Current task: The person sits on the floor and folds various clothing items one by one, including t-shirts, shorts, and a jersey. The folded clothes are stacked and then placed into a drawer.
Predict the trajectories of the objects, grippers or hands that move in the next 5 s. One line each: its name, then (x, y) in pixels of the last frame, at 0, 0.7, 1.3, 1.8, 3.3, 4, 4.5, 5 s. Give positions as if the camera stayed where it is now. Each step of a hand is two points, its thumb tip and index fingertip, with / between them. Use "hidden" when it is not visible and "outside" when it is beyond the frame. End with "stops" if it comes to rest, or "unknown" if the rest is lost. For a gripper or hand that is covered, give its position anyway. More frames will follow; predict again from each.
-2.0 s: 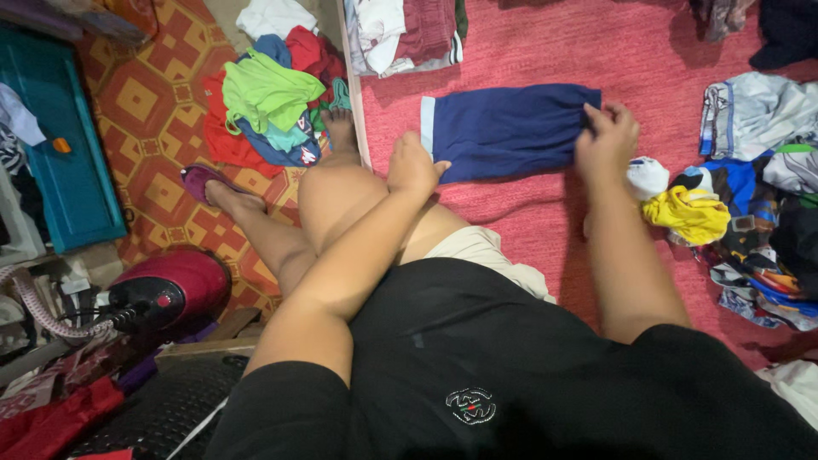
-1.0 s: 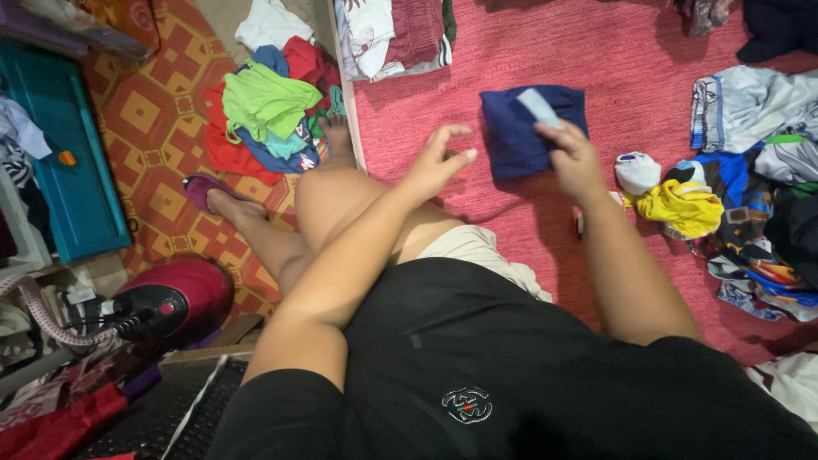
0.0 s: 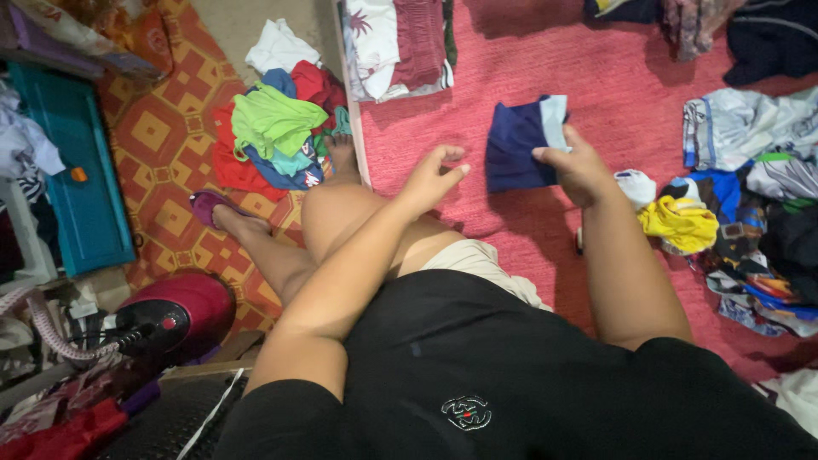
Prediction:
navy shorts with light waistband: (525, 144) (406, 122) (395, 34) (393, 19) (397, 68) stops
pink leaf-print shorts: (697, 26) (697, 26) (697, 26) (697, 26) (467, 179) (500, 147) (480, 136) (493, 130)
left hand: (468, 167)/(462, 151) (394, 124)/(364, 82) (371, 50)/(341, 35) (418, 63)/(397, 28) (448, 170)/(413, 107) (447, 162)/(446, 136) (428, 153)/(413, 144) (441, 151)/(421, 141)
right hand: (538, 155)/(540, 128) (438, 183)/(446, 118) outside (658, 36)/(665, 27) (517, 158)/(496, 131) (554, 157)/(557, 114) (540, 165)/(551, 163) (564, 154)/(566, 144)

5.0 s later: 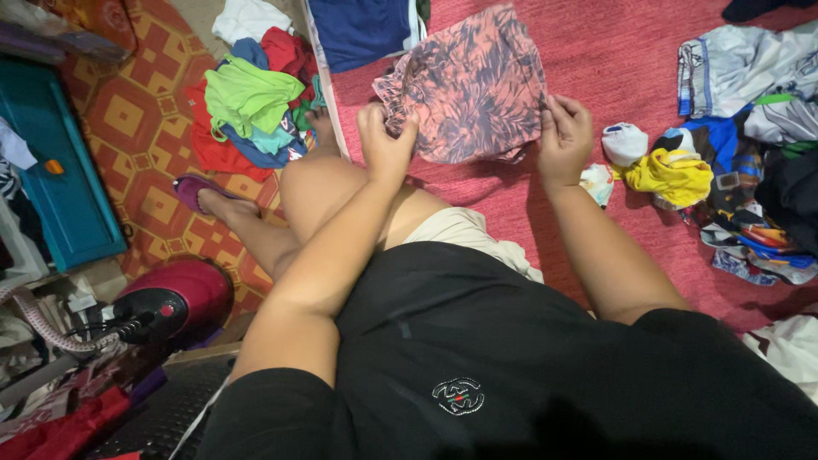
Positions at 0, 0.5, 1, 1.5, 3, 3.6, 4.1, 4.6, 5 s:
pink leaf-print shorts: (467, 92) (468, 106) (471, 117) (476, 119) (432, 111) (429, 112) (419, 111) (416, 104) (415, 103)
left hand: (415, 118)/(394, 109) (429, 161)/(426, 121) (440, 187)/(440, 171) (433, 167)/(425, 160) (369, 135)/(360, 134) (373, 144)/(366, 125) (384, 168)/(376, 108) (381, 168)/(374, 109) (406, 158)/(397, 106)
right hand: (546, 114)/(548, 102) (510, 160)/(528, 120) (512, 139)/(511, 125) (542, 132)/(529, 125) (480, 180)/(490, 178) (460, 185)/(453, 166) (467, 176)/(468, 166) (440, 129)/(452, 121) (441, 146)/(440, 131)

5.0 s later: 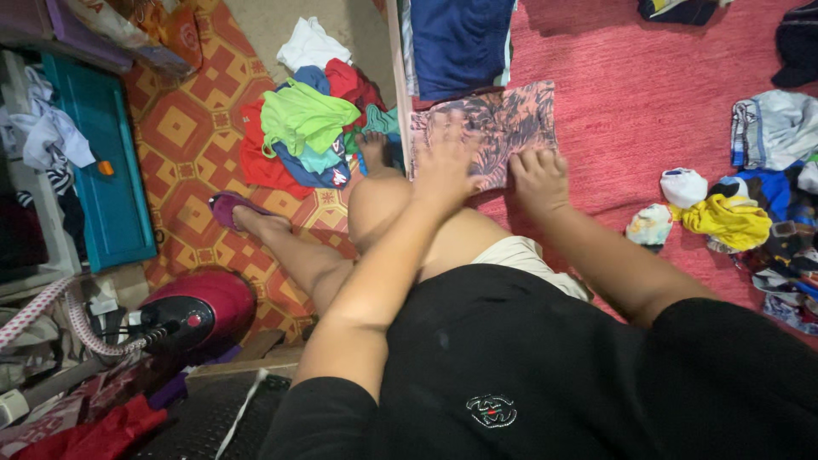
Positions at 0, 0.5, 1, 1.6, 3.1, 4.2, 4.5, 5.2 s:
pink leaf-print shorts: (486, 135) (483, 138) (482, 139) (503, 135) (526, 130) (542, 138) (494, 33) (462, 39)
left hand: (482, 184)/(483, 135) (478, 192)/(467, 136) (444, 161)/(403, 142) (481, 146)/(473, 121) (546, 191)/(541, 137) (523, 110)/(512, 98) (468, 13)/outside (475, 23)/outside
right hand: (515, 175)/(515, 162) (508, 170)/(534, 125) (467, 160)/(481, 112) (487, 141)/(485, 118) (538, 109)/(529, 102) (583, 125)/(558, 108) outside outside

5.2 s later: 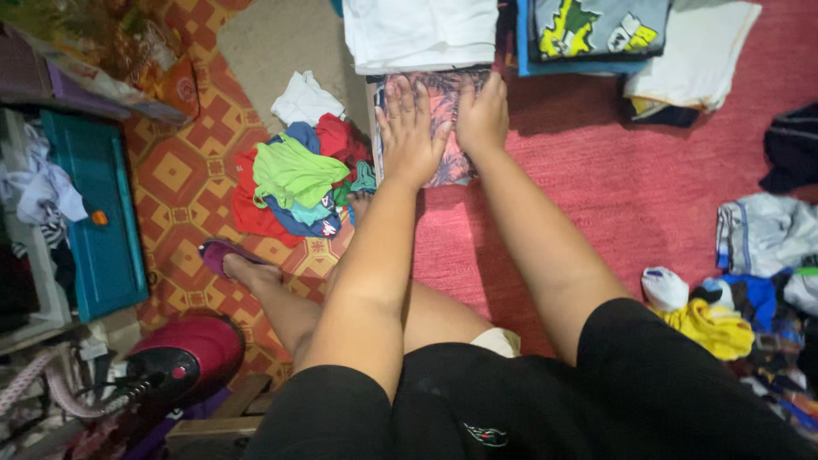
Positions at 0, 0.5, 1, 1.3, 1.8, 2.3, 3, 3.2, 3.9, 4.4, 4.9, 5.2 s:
pink leaf-print shorts: (438, 128) (439, 125) (424, 118) stops
black shorts with red trim: outside outside outside outside outside outside outside (795, 418) (588, 390) (569, 387) (537, 406) (530, 377)
left hand: (448, 122)/(418, 81) (451, 127)/(412, 84) (513, 228)/(493, 183) (556, 281)/(560, 235) (508, 291)/(530, 244) (573, 393)/(576, 352) (607, 409)/(620, 374) outside (516, 443)/outside (532, 437)/(534, 413) outside/(571, 458) (524, 396)/(517, 369)
right hand: (466, 76)/(487, 76) (504, 220)/(515, 206) (579, 387)/(621, 368) (558, 384)/(630, 386) (548, 379)/(622, 382) (570, 386)/(632, 382) outside outside outside/(693, 453) outside outside/(583, 459) (616, 348)/(651, 302)

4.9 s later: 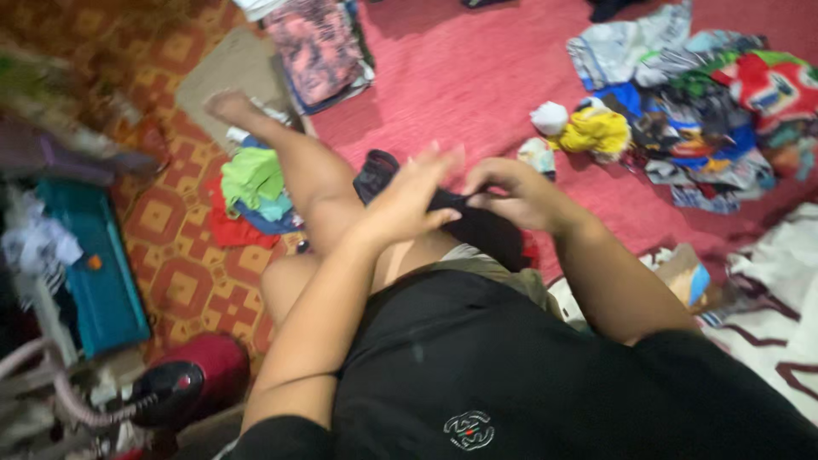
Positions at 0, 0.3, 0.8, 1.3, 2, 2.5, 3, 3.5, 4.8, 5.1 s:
black shorts with red trim: (460, 217) (458, 205) (448, 182) (472, 181) (468, 172) (459, 147) (415, 185) (473, 171) (456, 112) (460, 117)
small yellow garment: (593, 130) (593, 130) (644, 164) (676, 227) stops
white rolled socks: (550, 118) (550, 118) (616, 162) (645, 193) stops
pastel patterned rolled socks: (537, 156) (537, 156) (593, 186) hidden hidden (614, 216) stops
white and black rolled socks: hidden hidden (593, 118) (593, 118) (622, 158) (614, 154) stops
left hand: (451, 209)/(448, 174) (424, 180)/(412, 161) (402, 192)/(408, 138) (442, 199)/(446, 127) (420, 180)/(420, 113) (399, 173)/(383, 87) (338, 171)/(316, 114) (391, 155)/(391, 129) (398, 116)/(373, 97) (383, 135)/(391, 109)
right hand: (479, 204)/(473, 192) (519, 162)/(526, 109) (598, 189)/(605, 166) (557, 164)/(573, 139) (599, 187)/(598, 184) (482, 181)/(478, 163) (505, 151)/(493, 158) (558, 112)/(571, 104) (481, 61)/(482, 52) (402, 128)/(399, 102)

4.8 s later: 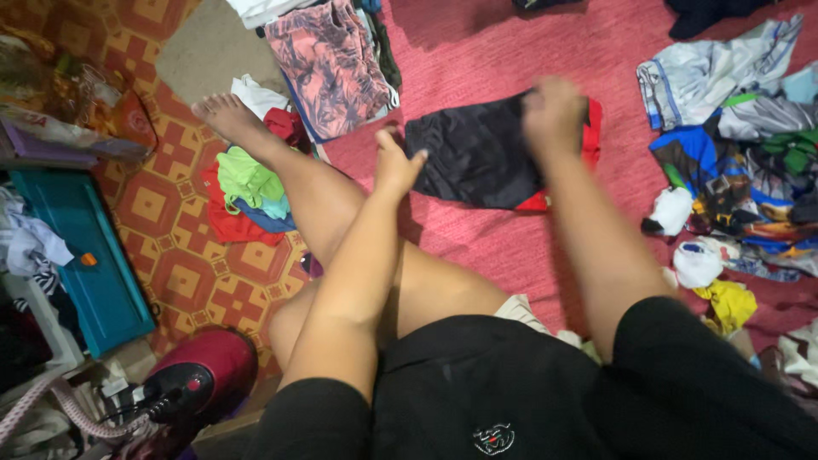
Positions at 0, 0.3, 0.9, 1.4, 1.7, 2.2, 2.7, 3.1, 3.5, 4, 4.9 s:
left hand: (423, 152)/(393, 127) (403, 169)/(414, 138) (402, 172)/(413, 135) (402, 175)/(412, 135) (402, 176)/(412, 136) (404, 175)/(413, 138) (404, 172)/(412, 133) (405, 174)/(412, 134) (402, 170)/(413, 134) (402, 174)/(411, 134) (416, 173)/(386, 133)
right hand: (529, 98)/(531, 87) (427, 167)/(424, 135) (575, 143)/(585, 143) (571, 143)/(578, 140) (553, 173)/(550, 168) (556, 149)/(558, 142) (560, 142)/(553, 134) (602, 102)/(597, 93) (530, 100)/(539, 89) (534, 109)/(547, 93) (504, 177)/(514, 137)

